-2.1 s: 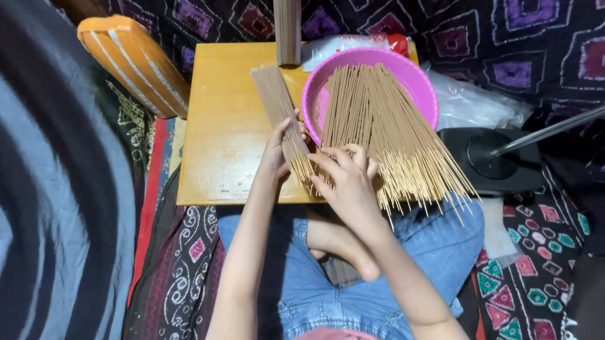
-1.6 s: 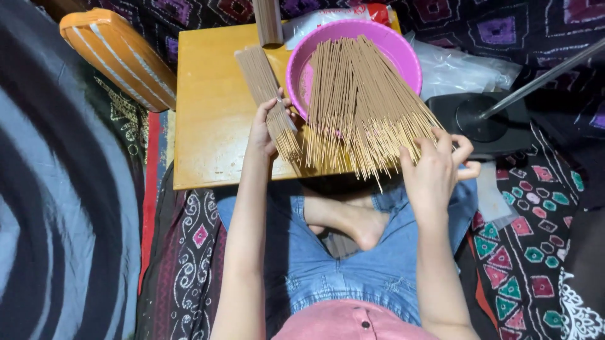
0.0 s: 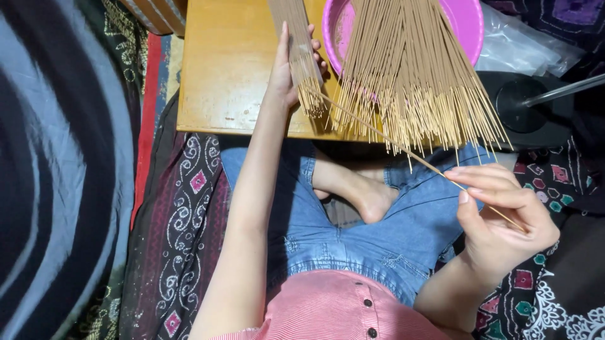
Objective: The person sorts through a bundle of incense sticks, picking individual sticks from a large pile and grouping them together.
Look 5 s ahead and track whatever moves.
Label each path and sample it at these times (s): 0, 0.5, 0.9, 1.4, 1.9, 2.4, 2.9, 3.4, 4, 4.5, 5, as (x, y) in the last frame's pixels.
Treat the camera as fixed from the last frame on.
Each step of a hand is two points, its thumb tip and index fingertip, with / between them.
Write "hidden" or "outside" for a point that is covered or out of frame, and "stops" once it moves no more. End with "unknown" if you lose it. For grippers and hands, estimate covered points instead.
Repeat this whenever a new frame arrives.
single incense stick: (419, 160) (371, 138) (323, 118) hidden hidden hidden hidden hidden hidden hidden hidden
single incense stick: hidden hidden hidden hidden hidden hidden hidden hidden hidden (474, 111) (465, 190)
left hand: (281, 28)/(313, 26) (276, 28)/(315, 24) (294, 32)/(318, 27) (296, 34)/(320, 26) (290, 34)/(319, 31) (290, 33)/(319, 31) (291, 29)/(320, 25) (277, 30)/(317, 21) (279, 30)/(316, 24) (278, 32)/(310, 23) (273, 33)/(307, 24)
right hand: (454, 192)/(477, 198) (401, 177)/(412, 179) (339, 154)/(338, 152) (317, 105)/(317, 97) (323, 125)/(330, 118) (303, 117)/(324, 77) (432, 132)/(446, 124) (434, 120)/(450, 115) (444, 124)/(443, 129) (511, 140)/(525, 148) (523, 245)/(553, 243)

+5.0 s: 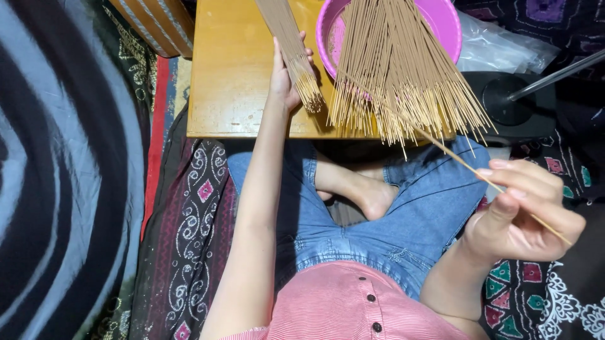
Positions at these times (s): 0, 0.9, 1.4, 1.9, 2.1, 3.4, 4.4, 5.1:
clear packet of incense sticks: (289, 45) (293, 51) (289, 49) (288, 45) (292, 51) (299, 46) (300, 54) (294, 56)
single incense stick: (450, 154) (319, 108) hidden hidden hidden hidden hidden hidden
single incense stick: hidden hidden hidden hidden hidden (439, 73) (421, 148) (329, 111)
left hand: (272, 41)/(303, 32) (275, 39)/(309, 36) (281, 42)/(307, 35) (277, 39)/(304, 31) (282, 43)/(306, 40) (295, 39)/(314, 38) (278, 38)/(312, 30) (276, 45)/(308, 44)
right hand: (503, 195)/(531, 192) (328, 129)/(328, 132) (304, 112)/(313, 92) (310, 123)/(319, 123) (308, 119)/(326, 114) (450, 118)/(454, 114) (467, 170)/(484, 173) (343, 146)/(343, 142)

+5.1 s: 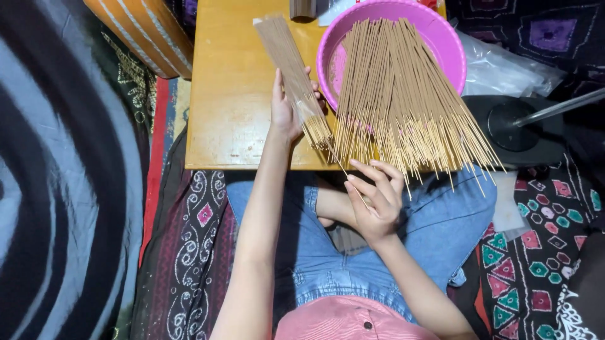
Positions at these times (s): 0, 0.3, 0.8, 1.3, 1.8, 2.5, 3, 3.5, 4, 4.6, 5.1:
single incense stick: hidden hidden hidden hidden hidden hidden hidden (430, 100) (450, 138) (433, 194) (395, 182)
right hand: (345, 181)/(345, 179) (320, 150)/(320, 144) (324, 161)/(325, 148) (323, 150)/(322, 147) (320, 143)/(325, 135) (412, 149)/(420, 148) (423, 147)/(430, 150) (452, 146)/(453, 147) (532, 194)/(539, 202) (542, 259)/(547, 253) (486, 238)/(494, 241)

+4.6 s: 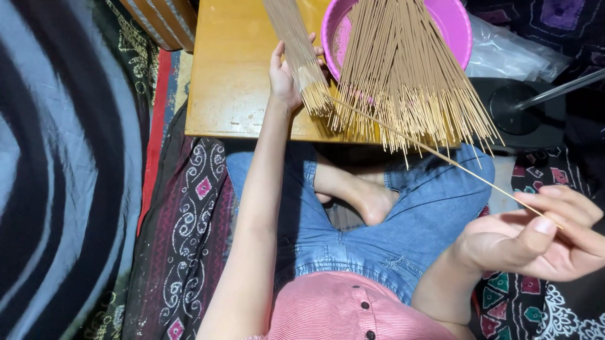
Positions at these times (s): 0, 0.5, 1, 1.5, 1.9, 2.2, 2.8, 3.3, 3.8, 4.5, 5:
single incense stick: (444, 159) (406, 147) (356, 152) (367, 162) (376, 176) (360, 167) (330, 116) hidden hidden hidden hidden
left hand: (282, 43)/(314, 33) (285, 41)/(317, 33) (281, 39)/(314, 30) (281, 41)/(314, 31) (281, 41)/(313, 32) (281, 42)/(313, 33) (283, 40)/(315, 34) (291, 41)/(321, 38) stops
right hand: (553, 221)/(558, 215) (496, 201)/(504, 205) (393, 207)/(400, 221) (406, 235)/(418, 250) (436, 263)/(439, 266) (394, 238)/(400, 248) (359, 164)/(361, 161) (332, 121)/(332, 114) (328, 123)/(345, 99) (427, 125)/(435, 127) (474, 140)/(479, 138)

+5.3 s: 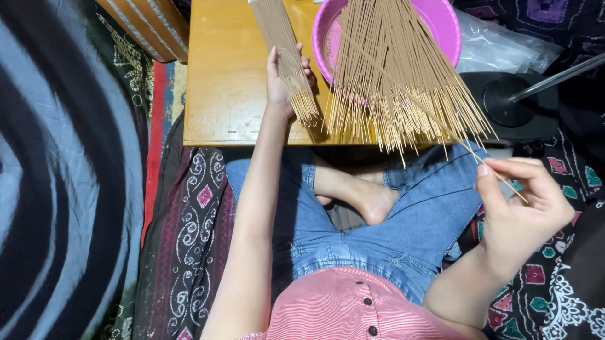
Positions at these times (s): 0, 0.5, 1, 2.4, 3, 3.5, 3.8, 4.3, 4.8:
single incense stick: (433, 117) (400, 147) (348, 114) hidden hidden hidden hidden hidden hidden
single incense stick: hidden hidden hidden hidden hidden hidden hidden (432, 75) (464, 126)
left hand: (273, 48)/(301, 43) (271, 47)/(297, 40) (276, 48)/(297, 41) (284, 54)/(299, 41) (286, 55)/(300, 41) (285, 52)/(297, 39) (287, 51)/(297, 41) (261, 50)/(299, 40) (271, 49)/(300, 41)
right hand: (480, 166)/(494, 160) (447, 188)/(453, 174) (385, 150)/(384, 140) (324, 124)/(337, 99) (351, 121)/(361, 103) (420, 122)/(428, 125) (427, 115)/(436, 113) (458, 115)/(459, 116) (541, 157)/(556, 160)

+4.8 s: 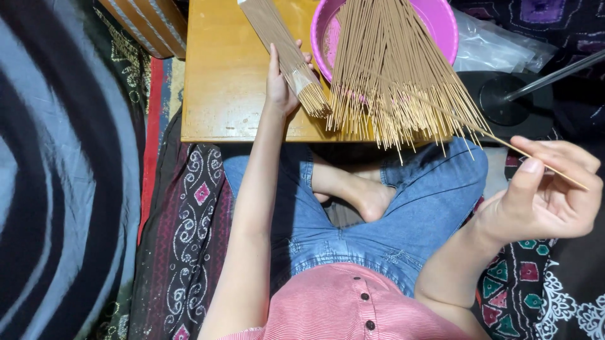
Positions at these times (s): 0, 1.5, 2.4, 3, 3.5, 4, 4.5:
left hand: (271, 46)/(300, 39) (271, 45)/(301, 39) (284, 50)/(300, 40) stops
right hand: (538, 154)/(553, 157) (348, 150)/(350, 148) (334, 146)/(332, 133) (324, 121)/(343, 108) (445, 125)/(456, 121) (451, 135)/(459, 135) (461, 141)/(465, 141)

